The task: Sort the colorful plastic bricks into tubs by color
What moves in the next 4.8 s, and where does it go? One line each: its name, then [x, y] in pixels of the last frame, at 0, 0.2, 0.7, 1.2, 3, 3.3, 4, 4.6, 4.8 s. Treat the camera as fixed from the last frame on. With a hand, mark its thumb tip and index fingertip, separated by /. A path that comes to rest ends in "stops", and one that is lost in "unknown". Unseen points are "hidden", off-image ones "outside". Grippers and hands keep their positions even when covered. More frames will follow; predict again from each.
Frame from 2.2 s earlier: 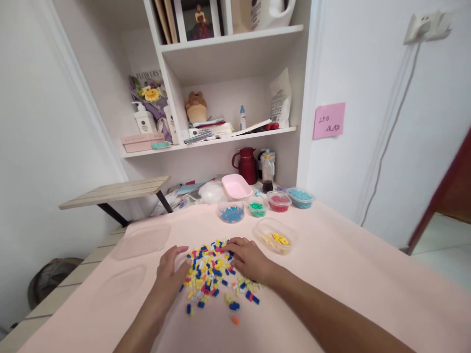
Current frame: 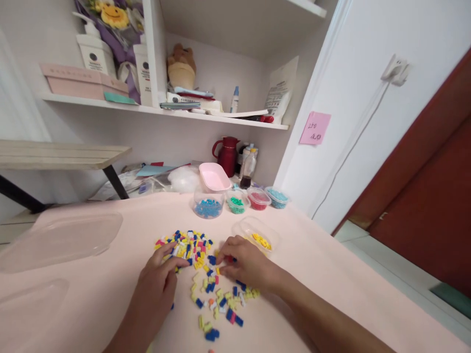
yellow brick: [218, 271] [217, 271] [217, 278] [233, 241] hidden hidden hidden hidden hidden
left hand: [174, 270]/[186, 267] [171, 265]/[182, 265] [159, 263]/[172, 259] [154, 264]/[167, 259] [158, 265]/[169, 261] [157, 264]/[167, 261] [160, 262]/[167, 259] [158, 267]/[168, 261] [159, 266]/[170, 262]
right hand: [223, 273]/[218, 267] [221, 274]/[217, 267] [225, 279]/[215, 280] [238, 243]/[234, 241] [223, 272]/[214, 273] [225, 272]/[210, 268] [263, 221]/[254, 221] [214, 283]/[200, 274] [219, 271]/[209, 280]

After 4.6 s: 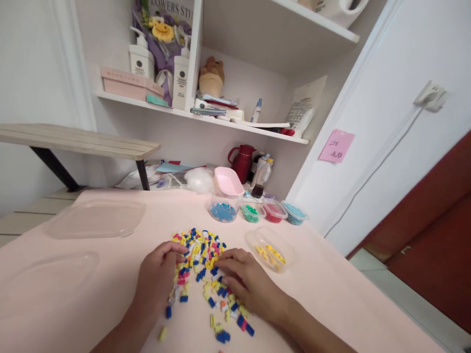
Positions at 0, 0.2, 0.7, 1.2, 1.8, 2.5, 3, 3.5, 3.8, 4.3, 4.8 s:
right hand: [226, 280]/[213, 269] [231, 270]/[222, 277] [232, 278]/[222, 285] [222, 286]/[212, 285] [219, 285]/[214, 294] [259, 245]/[257, 250] [259, 251]/[243, 245] [226, 268]/[216, 265] [232, 267]/[220, 261] [258, 246]/[248, 244] [243, 259]/[228, 251]

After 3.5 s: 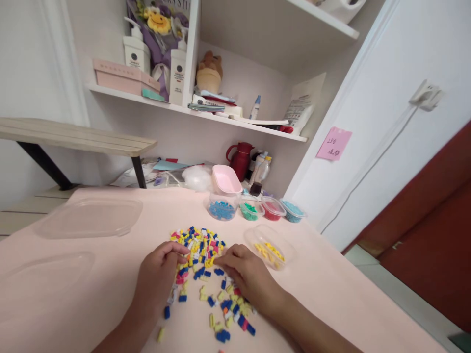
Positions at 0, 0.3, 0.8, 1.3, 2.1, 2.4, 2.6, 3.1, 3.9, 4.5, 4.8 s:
yellow brick: hidden hidden hidden hidden hidden hidden hidden [223, 272] [274, 225] hidden hidden
right hand: [225, 266]/[215, 263] [231, 265]/[219, 259] [257, 244]/[248, 241] [243, 257]/[227, 249] [226, 274]/[219, 270] [229, 270]/[225, 285] [228, 268]/[214, 260] [232, 276]/[221, 272] [283, 230]/[269, 226] [238, 268]/[222, 260] [228, 274]/[222, 279]

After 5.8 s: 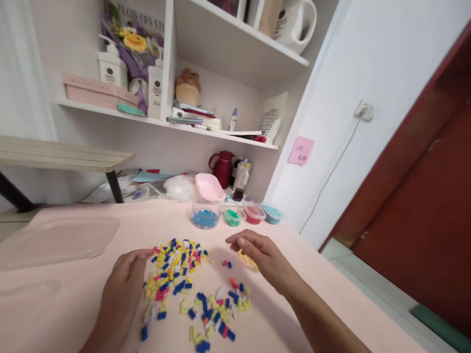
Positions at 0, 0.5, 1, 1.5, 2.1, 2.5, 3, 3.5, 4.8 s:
pile of colorful plastic bricks: [189, 284] [186, 286] [172, 284] [176, 290] stops
left hand: [146, 254]/[152, 253] [153, 256]/[158, 256] [154, 258]/[160, 258] [154, 257]/[159, 258] [156, 256]/[159, 258] [158, 255]/[160, 258] [159, 256]/[162, 258] [160, 256]/[163, 259] [156, 254]/[159, 255]
right hand: [240, 238]/[229, 243] outside/[226, 283] outside/[159, 300] [198, 283]/[179, 281] [210, 270]/[193, 265] [209, 275]/[193, 274] [213, 282]/[196, 280] [215, 281]/[204, 282] [262, 238]/[249, 231]

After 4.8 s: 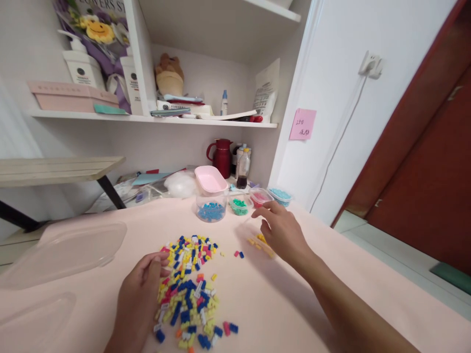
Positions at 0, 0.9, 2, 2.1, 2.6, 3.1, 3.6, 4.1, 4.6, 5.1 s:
yellow brick: [222, 255] [229, 244] hidden hidden hidden hidden hidden hidden hidden hidden
right hand: [269, 225]/[255, 220] [241, 248]/[231, 246] [224, 246]/[213, 234] [224, 248]/[213, 238] [230, 267]/[223, 273] [222, 268]/[215, 270] [268, 224]/[261, 225] [224, 266]/[203, 261] [225, 266]/[207, 269] [218, 256]/[208, 248]

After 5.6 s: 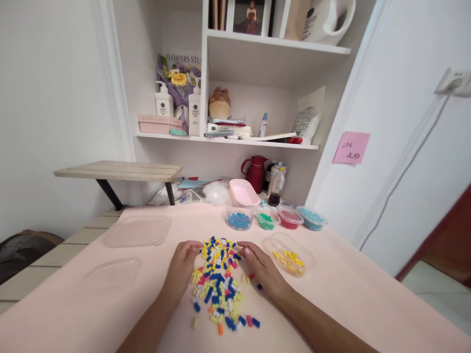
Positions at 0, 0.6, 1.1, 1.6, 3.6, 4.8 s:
pile of colorful plastic bricks: [219, 279] [224, 279] [224, 286] [229, 286] [227, 281] [227, 281]
left hand: [197, 248]/[203, 249] [224, 326]/[230, 292] [195, 277]/[206, 269] [204, 272]/[217, 272] [192, 256]/[196, 258] [195, 260]/[202, 262]
right hand: [246, 249]/[237, 245] [245, 251]/[236, 247] [245, 253]/[237, 248] [243, 263]/[236, 254] [300, 238]/[294, 237] [249, 278]/[246, 280]

